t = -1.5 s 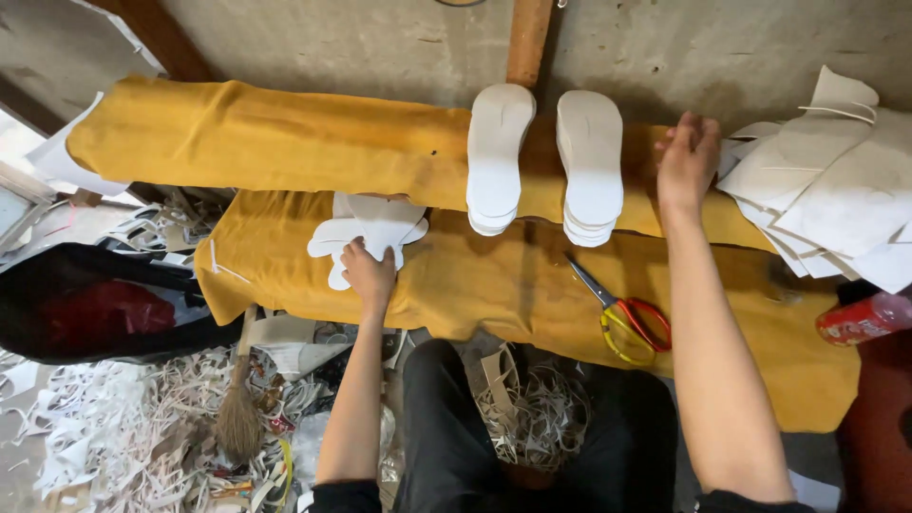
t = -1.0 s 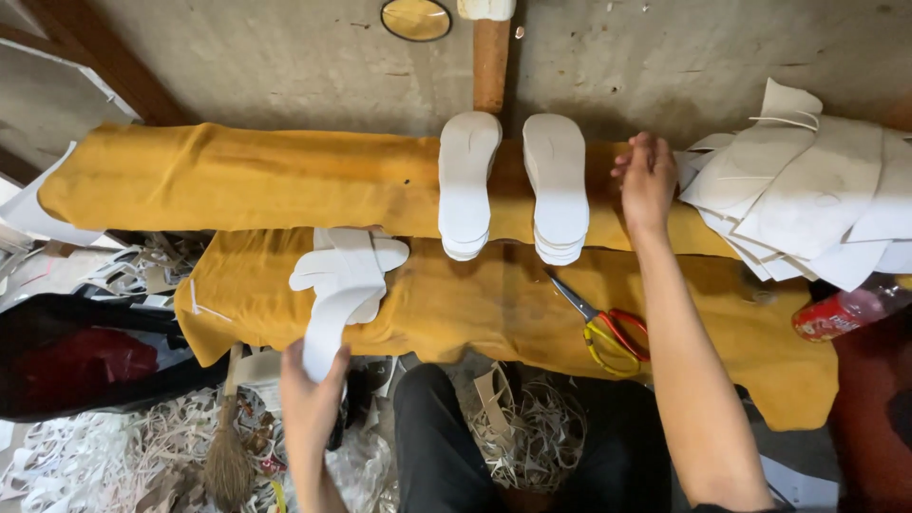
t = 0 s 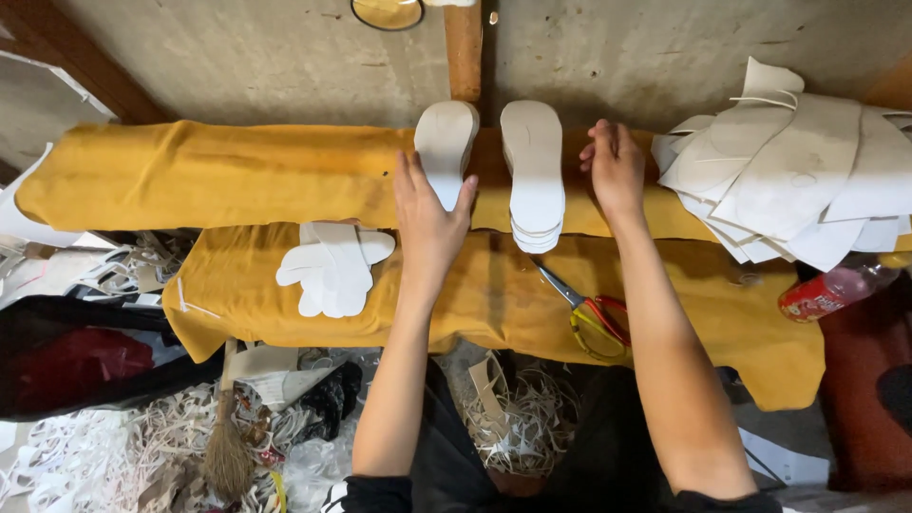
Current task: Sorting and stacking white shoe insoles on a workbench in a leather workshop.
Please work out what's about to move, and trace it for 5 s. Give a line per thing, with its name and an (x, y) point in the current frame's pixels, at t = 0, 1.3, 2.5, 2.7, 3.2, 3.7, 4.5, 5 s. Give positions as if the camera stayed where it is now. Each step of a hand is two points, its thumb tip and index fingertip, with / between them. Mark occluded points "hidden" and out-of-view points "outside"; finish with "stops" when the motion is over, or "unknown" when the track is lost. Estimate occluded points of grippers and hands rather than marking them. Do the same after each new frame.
white insole: (443, 154) (432, 172) stops
white insole: hidden (502, 393) (523, 182) (527, 172) (527, 172) (527, 172) (527, 172) hidden
white insole: hidden (328, 260) (328, 260) (328, 260) (337, 257) (311, 256) (438, 135) (540, 149)
left hand: (466, 181)/(412, 154) (467, 462)/(469, 452) (544, 244)/(541, 285) (448, 274)/(458, 307) (354, 274)/(328, 243) (338, 274)/(302, 272) (447, 190)/(420, 155) (473, 235)/(470, 211)
right hand: (603, 121)/(590, 138) (529, 351)/(521, 330) (521, 112)/(533, 84) (538, 87)/(556, 52) (603, 287)/(614, 244) (581, 325)/(570, 300) (472, 107)/(482, 92) (557, 102)/(567, 89)

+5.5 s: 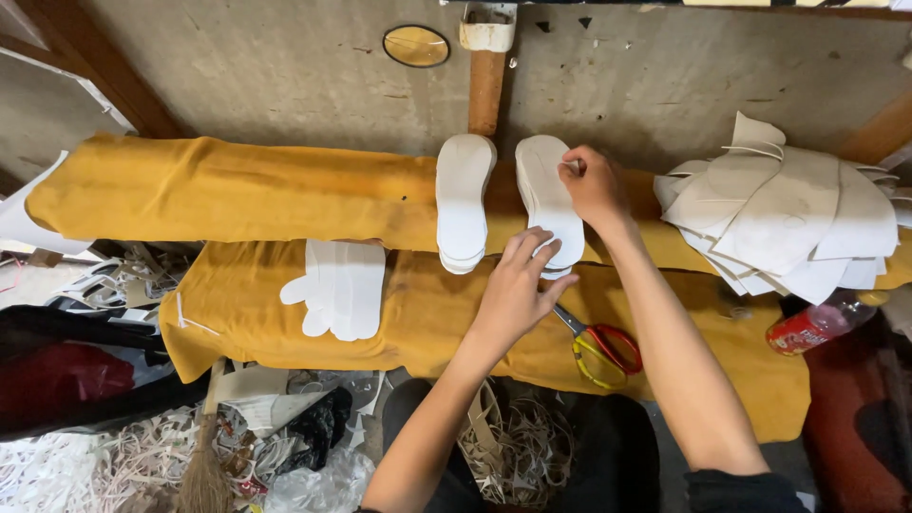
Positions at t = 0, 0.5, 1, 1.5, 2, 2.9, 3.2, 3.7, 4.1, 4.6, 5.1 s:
white insole: (363, 289) (361, 277) (369, 301) (518, 287) (552, 195) (541, 189) (549, 196) stops
white insole: hidden hidden hidden hidden hidden hidden hidden (347, 275) (369, 300) (435, 185) (465, 183)
left hand: (565, 270)/(560, 246) (385, 297)/(361, 285) (388, 323)/(356, 315) (545, 373)/(482, 326) (444, 404)/(424, 382) (442, 415)/(427, 395) (397, 377)/(379, 359) (364, 299)/(331, 290) (354, 345)/(347, 338) (461, 252)/(413, 227) (485, 223)/(448, 201)
right hand: (560, 168)/(565, 158) (624, 164)/(620, 160) (628, 165)/(620, 161) (562, 281)/(555, 269) (581, 169)/(578, 169) (525, 204)/(553, 164) (553, 156)/(579, 139) (620, 176)/(624, 158) (621, 178)/(622, 162) (617, 178)/(617, 162) (609, 175)/(607, 163)

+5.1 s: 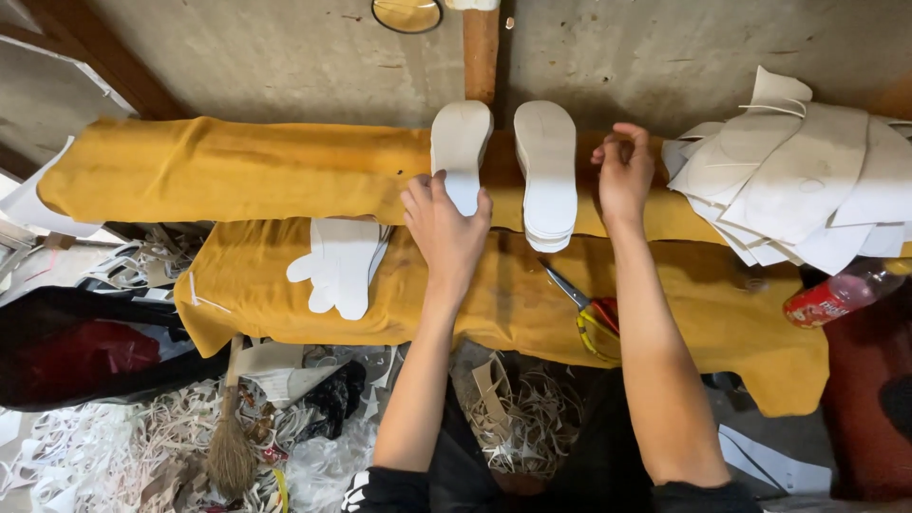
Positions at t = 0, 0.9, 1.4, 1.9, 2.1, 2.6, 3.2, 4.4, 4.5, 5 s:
white insole: (352, 268) (354, 258) (332, 292) (408, 150) (456, 151) (461, 146) (440, 156) (440, 156) hidden hidden
white insole: hidden hidden hidden hidden hidden hidden (357, 261) (414, 139) (448, 148) (459, 162)
left hand: (481, 198)/(443, 176) (376, 277)/(341, 267) (346, 302)/(312, 305) (438, 185)/(393, 171) (476, 186)/(438, 166) (488, 174)/(439, 172) (370, 281)/(337, 271) (421, 178)/(396, 137) (440, 184)/(427, 141) (468, 182)/(451, 174)
right hand: (616, 143)/(613, 131) (609, 150)/(608, 132) (612, 149)/(610, 134) (611, 149)/(608, 132) (610, 148)/(606, 133) (608, 149)/(604, 134) (608, 151)/(603, 135) (607, 148)/(599, 137) stops

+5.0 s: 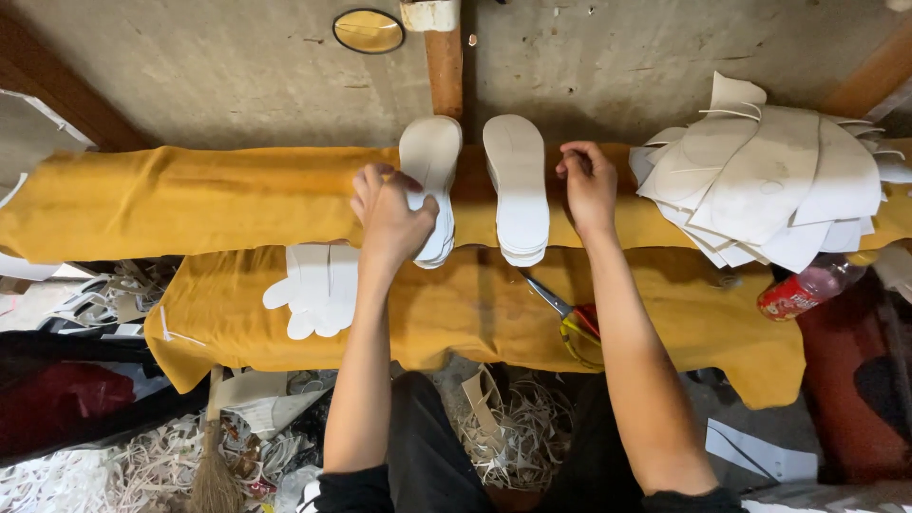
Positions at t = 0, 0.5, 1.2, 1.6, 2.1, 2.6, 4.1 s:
white insole: (429, 182) (427, 202) stops
white insole: hidden hidden (307, 287) (361, 330) (485, 409) (456, 422) (464, 433)
red and yellow scissors: (569, 318) (569, 318) (569, 318) (569, 318) (569, 318) (571, 323) (548, 491)
left hand: (438, 203)/(421, 195) (402, 171)/(383, 165) (313, 303)/(291, 302) (372, 386)/(356, 385) (491, 448)/(485, 420) (475, 421)/(465, 419) (483, 423)/(438, 394)
right hand: (570, 157)/(560, 151) (568, 157)/(560, 153) (567, 160)/(558, 155) (597, 174)/(592, 155) (506, 431)/(510, 438) (581, 348)/(585, 315) (535, 512)/(525, 495)

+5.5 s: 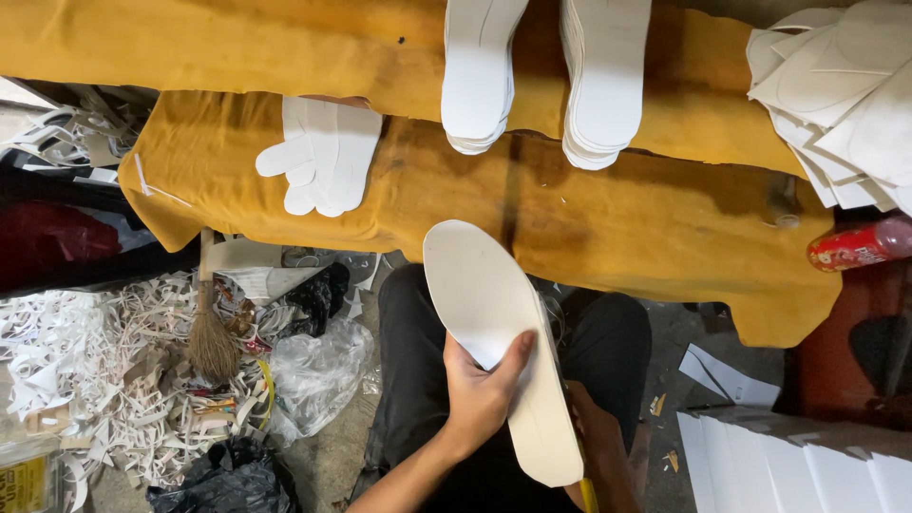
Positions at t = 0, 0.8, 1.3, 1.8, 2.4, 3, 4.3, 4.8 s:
white insole: (503, 349) (516, 351) (522, 356) (501, 334) (508, 296) (645, 121) (608, 43) (608, 43)
red and yellow scissors: (570, 406) (575, 400) (581, 399) (618, 274) (612, 215) (620, 213) stops
left hand: (526, 334)/(494, 299) (539, 344)/(509, 308) (547, 349)/(517, 312) (491, 338)/(492, 300) (493, 294)/(484, 244) (485, 314)/(489, 282) (369, 223)/(344, 204) (361, 183)/(326, 168)
right hand: (556, 402)/(543, 388) (564, 408)/(550, 392) (580, 403)/(570, 387) (603, 281)/(620, 268) (605, 230)/(616, 202) (677, 151)/(665, 141) (708, 27)/(706, 12) (711, 38)/(706, 22)

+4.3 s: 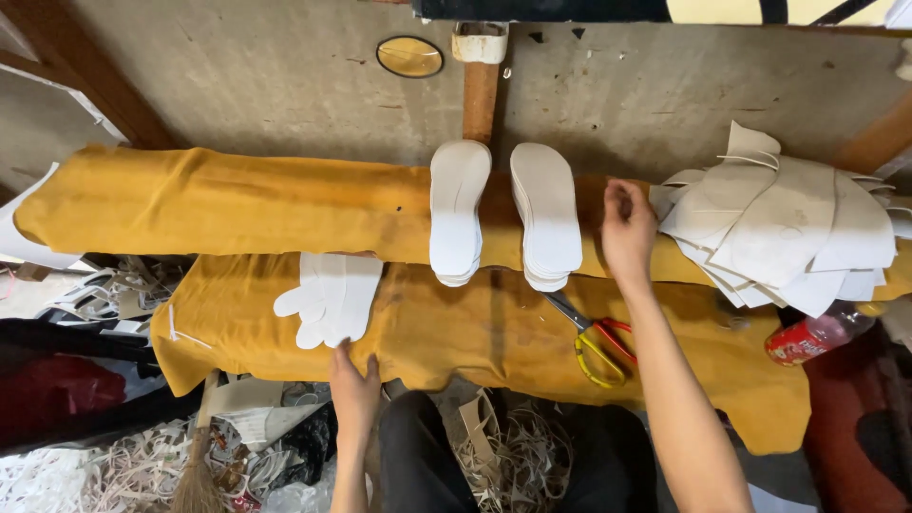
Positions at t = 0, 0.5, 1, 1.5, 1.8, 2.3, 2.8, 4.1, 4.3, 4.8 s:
white insole: (356, 298) (353, 288) (348, 325) (455, 194) (456, 198) (457, 205) (457, 205) (457, 205) (457, 205) hidden
white insole: hidden hidden hidden hidden hidden (349, 293) (349, 293) (331, 299) (380, 254) (460, 200)
left hand: (373, 355)/(350, 339) (364, 320)/(334, 310) (372, 395)/(306, 373) (472, 241)/(425, 217) (471, 239)/(430, 213) (573, 245)/(535, 225) (583, 256)/(548, 232) (343, 316)/(296, 306) (401, 272)/(350, 262) (481, 248)/(450, 229)
right hand: (613, 195)/(610, 186) (619, 200)/(613, 191) (619, 202)/(609, 197) (614, 201)/(605, 196) (611, 199)/(601, 194) (601, 191)/(590, 189) (571, 201)/(574, 184) (600, 195)/(589, 198) stops

